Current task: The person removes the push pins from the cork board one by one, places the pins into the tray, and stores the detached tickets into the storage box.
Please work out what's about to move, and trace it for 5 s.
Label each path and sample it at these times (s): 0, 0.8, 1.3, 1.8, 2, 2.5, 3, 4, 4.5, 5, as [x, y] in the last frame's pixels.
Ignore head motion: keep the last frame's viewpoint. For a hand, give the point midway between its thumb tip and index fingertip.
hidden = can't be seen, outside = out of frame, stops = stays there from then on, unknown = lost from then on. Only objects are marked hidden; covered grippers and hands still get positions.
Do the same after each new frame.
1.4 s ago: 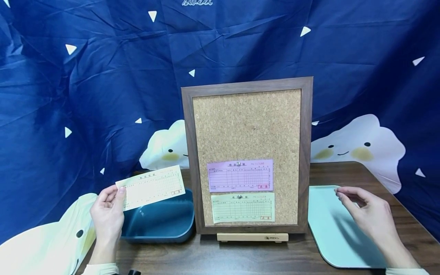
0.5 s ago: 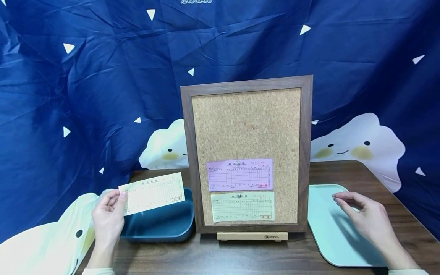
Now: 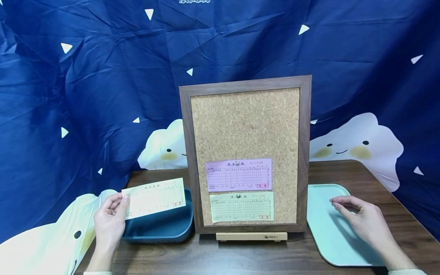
pale yellow ticket: [155, 199] [159, 204] [161, 207] [163, 208] [163, 209] [168, 219] stops
metal push pin: [331, 202] [329, 208] [328, 213] [329, 214] stops
left hand: [133, 195] [139, 199] [142, 200] [145, 201] [146, 201] [143, 201] [147, 201] [156, 194] [163, 191] [168, 189]
right hand: [338, 203] [335, 210] [334, 212] [335, 213] [335, 213] [335, 212] [336, 211] [337, 200] [337, 195] [335, 193]

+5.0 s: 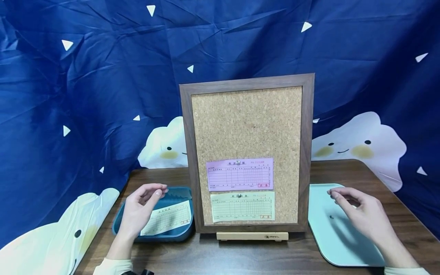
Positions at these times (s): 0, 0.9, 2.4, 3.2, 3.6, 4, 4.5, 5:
left hand: [168, 188] [178, 182] [192, 173] [201, 171] [207, 169] [209, 169] [214, 168] [217, 169]
right hand: [336, 192] [333, 184] [319, 174] [303, 172] [294, 171] [287, 169] [276, 168] [267, 170]

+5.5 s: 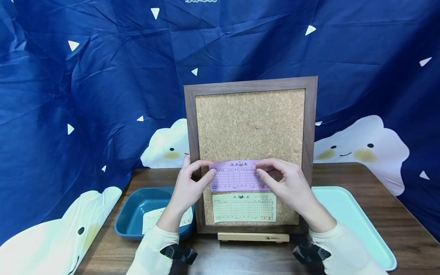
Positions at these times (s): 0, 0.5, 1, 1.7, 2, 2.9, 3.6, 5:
right hand: [262, 169] [256, 168] [250, 166] [246, 166] [247, 166] [248, 166] stops

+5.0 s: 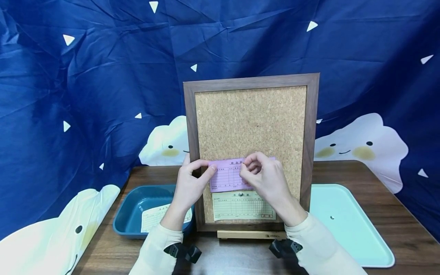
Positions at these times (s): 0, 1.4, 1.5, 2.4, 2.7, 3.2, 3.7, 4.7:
purple ticket: [239, 175] [233, 173] [232, 173] [226, 172] [223, 172] [221, 171] [217, 172] [210, 172]
metal push pin: [243, 162] [251, 165] [253, 165] [260, 166] [263, 166] [266, 167] [271, 166] [281, 166]
left hand: [221, 166] [211, 166] [211, 166] [204, 165] [201, 166] [199, 166] [196, 166] [187, 166]
right hand: [249, 167] [258, 170] [259, 169] [268, 168] [270, 167] [272, 168] [279, 167] [289, 167]

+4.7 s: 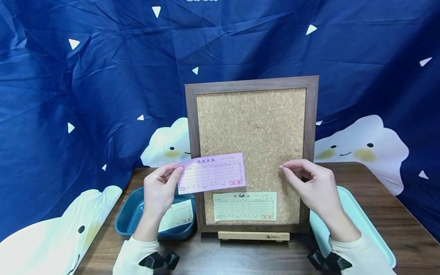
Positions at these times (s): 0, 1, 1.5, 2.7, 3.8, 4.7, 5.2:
purple ticket: [211, 173] [203, 174] [199, 175] [191, 180] [182, 185] [170, 192] [165, 195]
metal push pin: [281, 167] [293, 168] [298, 169] [314, 175] [328, 183] [333, 191] [334, 198]
left hand: [188, 167] [179, 169] [175, 170] [168, 174] [159, 180] [146, 187] [143, 190]
right hand: [289, 168] [301, 170] [306, 170] [322, 176] [336, 185] [342, 193] [343, 200]

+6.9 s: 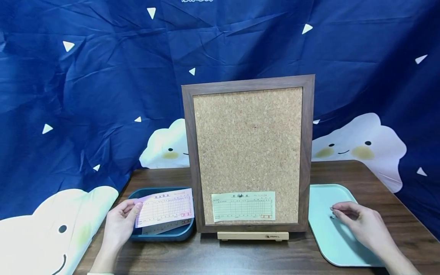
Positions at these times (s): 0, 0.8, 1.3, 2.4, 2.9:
purple ticket: [164, 208] [165, 211] [163, 214] [167, 218] [167, 218]
metal push pin: [332, 209] [334, 213] [336, 215] stops
left hand: [146, 202] [148, 204] [150, 205] [152, 198] [153, 195]

